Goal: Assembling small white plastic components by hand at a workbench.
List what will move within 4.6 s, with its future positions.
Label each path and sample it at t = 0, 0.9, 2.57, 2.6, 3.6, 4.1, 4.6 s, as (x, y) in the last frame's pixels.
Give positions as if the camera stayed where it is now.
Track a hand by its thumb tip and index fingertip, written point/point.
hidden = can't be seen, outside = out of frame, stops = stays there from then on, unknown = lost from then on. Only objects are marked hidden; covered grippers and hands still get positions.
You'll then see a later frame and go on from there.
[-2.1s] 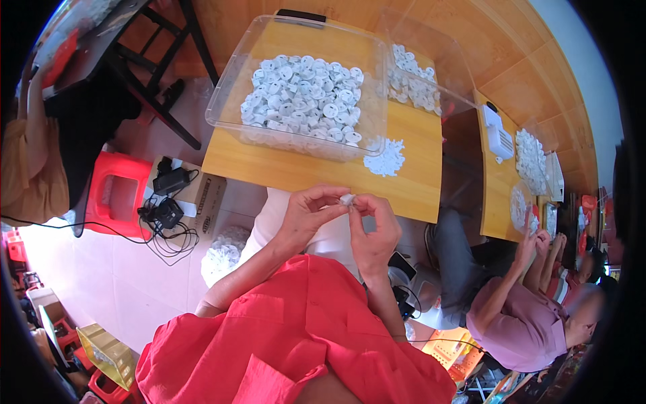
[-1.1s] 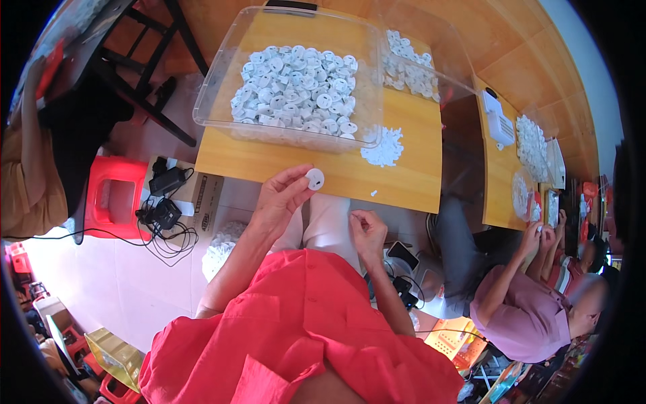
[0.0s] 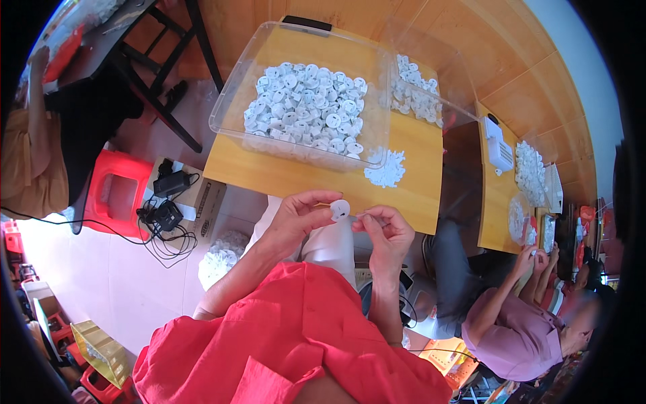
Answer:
round white plastic housing: (339, 210) (341, 208) (341, 210) (341, 210) (345, 211) (348, 208) (415, 153)
left hand: (328, 212)/(336, 194) (335, 219)/(337, 198) (338, 223)/(339, 201) (338, 223)/(339, 201) (342, 223)/(344, 201) (341, 216)/(344, 196) (329, 207)/(335, 200)
right hand: (364, 217)/(364, 212) (351, 216)/(356, 214) (352, 216)/(355, 215) (352, 216)/(355, 216) (355, 215)/(358, 216) (352, 217)/(362, 202) (409, 160)/(421, 147)

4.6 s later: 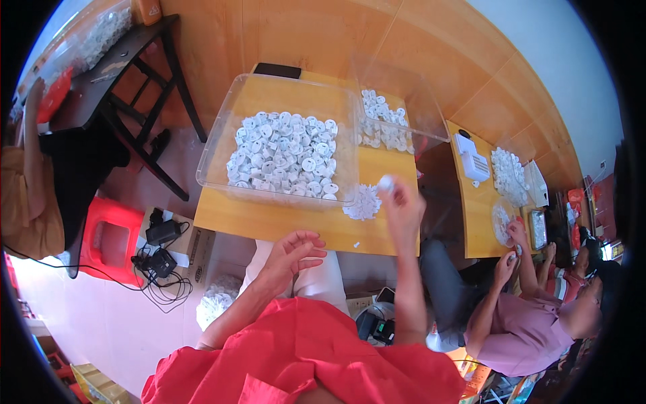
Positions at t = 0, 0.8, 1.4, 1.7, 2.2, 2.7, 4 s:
round white plastic housing: hidden hidden hidden hidden hidden (308, 239) (323, 250)
small white plastic pin: (356, 244) (356, 244) hidden hidden hidden (343, 239) (335, 251)
left hand: (311, 244)/(317, 236) (307, 247)/(314, 244) (276, 171)/(281, 165) (271, 183)/(269, 169) (270, 175)/(272, 164) (297, 236)/(309, 223) (312, 250)/(320, 236)
right hand: (381, 191)/(390, 177) (358, 248)/(362, 241) (360, 252)/(361, 248) (356, 248)/(357, 245) (352, 242)/(353, 239) (346, 240)/(347, 233) (339, 254)/(341, 250)

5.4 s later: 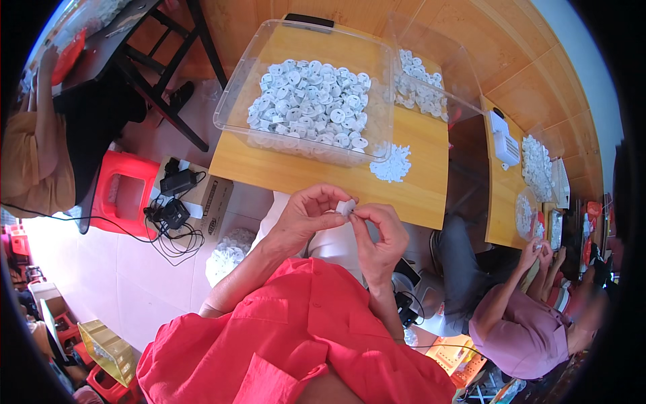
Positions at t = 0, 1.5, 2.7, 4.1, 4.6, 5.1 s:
round white plastic housing: hidden hidden hidden (366, 94) (331, 188) (337, 193)
left hand: (342, 221)/(347, 197) (347, 224)/(351, 202) (407, 70)/(406, 72) (364, 100)/(371, 91) (320, 190)/(335, 173) (324, 188)/(338, 181)
right hand: (356, 217)/(361, 213) (361, 213)/(364, 214) (402, 195)/(402, 193) (400, 193)/(403, 186) (403, 201)/(409, 192) (373, 217)/(385, 203)

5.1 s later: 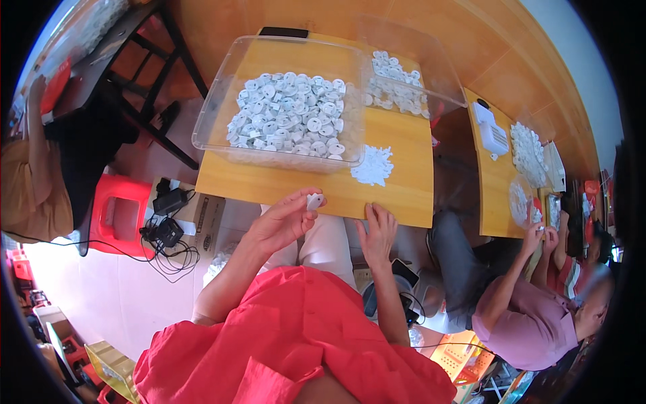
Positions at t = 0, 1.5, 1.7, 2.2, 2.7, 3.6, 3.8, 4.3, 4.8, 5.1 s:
round white plastic housing: (315, 201) (326, 212) (326, 213) (327, 217) (327, 219) (328, 221) (330, 221) stops
left hand: (301, 197)/(315, 189) (311, 200)/(326, 204) (314, 201)/(325, 207) (317, 205)/(321, 214) (319, 208)/(322, 216) (320, 209)/(322, 217) (321, 209)/(324, 218) stops
right hand: (360, 221)/(370, 206) (337, 220)/(339, 216) (336, 219)/(338, 215) (337, 224)/(335, 219) (337, 225)/(340, 220) (337, 224)/(339, 222) stops

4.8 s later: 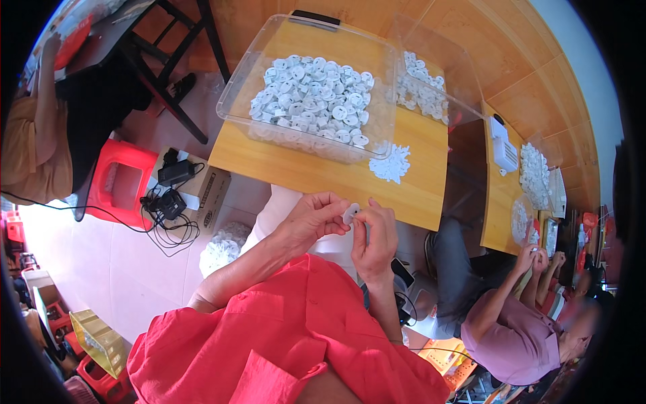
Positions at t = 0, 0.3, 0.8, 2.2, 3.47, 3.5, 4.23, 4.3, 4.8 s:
round white plastic housing: (351, 213) (351, 215) (350, 215) (350, 213) (427, 57) (427, 57) hidden hidden hidden
left hand: (340, 201)/(344, 209) (341, 202)/(345, 211) (341, 204)/(344, 212) (344, 201)/(344, 209) (427, 49)/(424, 54) (426, 47)/(424, 52) (327, 97)/(327, 89) (327, 95)/(327, 88) (335, 80)/(335, 77)
right hand: (357, 216)/(361, 215) (357, 218)/(361, 216) (356, 218)/(359, 216) (357, 218)/(360, 215) (410, 201)/(410, 198) (411, 201)/(411, 198) (412, 198)/(413, 196) (409, 198)/(411, 195) (392, 204)/(398, 194)

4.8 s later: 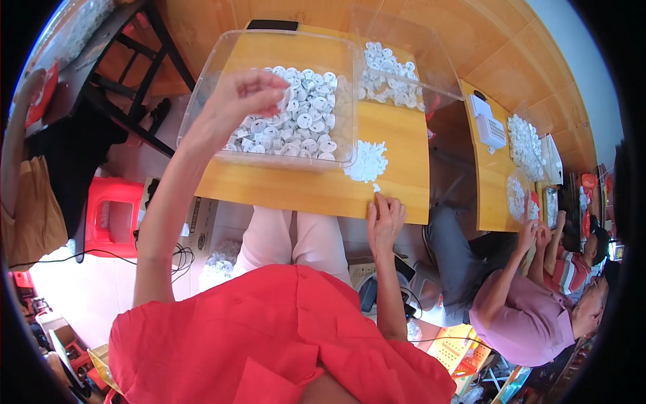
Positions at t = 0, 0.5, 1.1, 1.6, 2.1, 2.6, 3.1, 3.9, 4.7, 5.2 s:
round white plastic housing: (284, 98) (280, 216) (302, 218) (299, 219) (312, 227) (311, 228) (313, 228) (318, 228) (347, 161) hidden
left hand: (283, 94)/(285, 89) (271, 210)/(278, 203) (288, 211)/(303, 205) (285, 213)/(300, 206) (300, 223)/(310, 215) (302, 228)/(310, 216) (305, 230)/(312, 218) (311, 230)/(317, 218) (339, 151)/(344, 146) (389, 32)/(390, 37)
right hand: (375, 205)/(380, 194) (367, 211)/(377, 198) (354, 219)/(367, 201) (358, 220)/(360, 216) (339, 227)/(340, 222) (323, 230)/(325, 227) (323, 231)/(323, 228) (328, 230)/(331, 229) (392, 197)/(393, 193) (387, 195)/(387, 191)

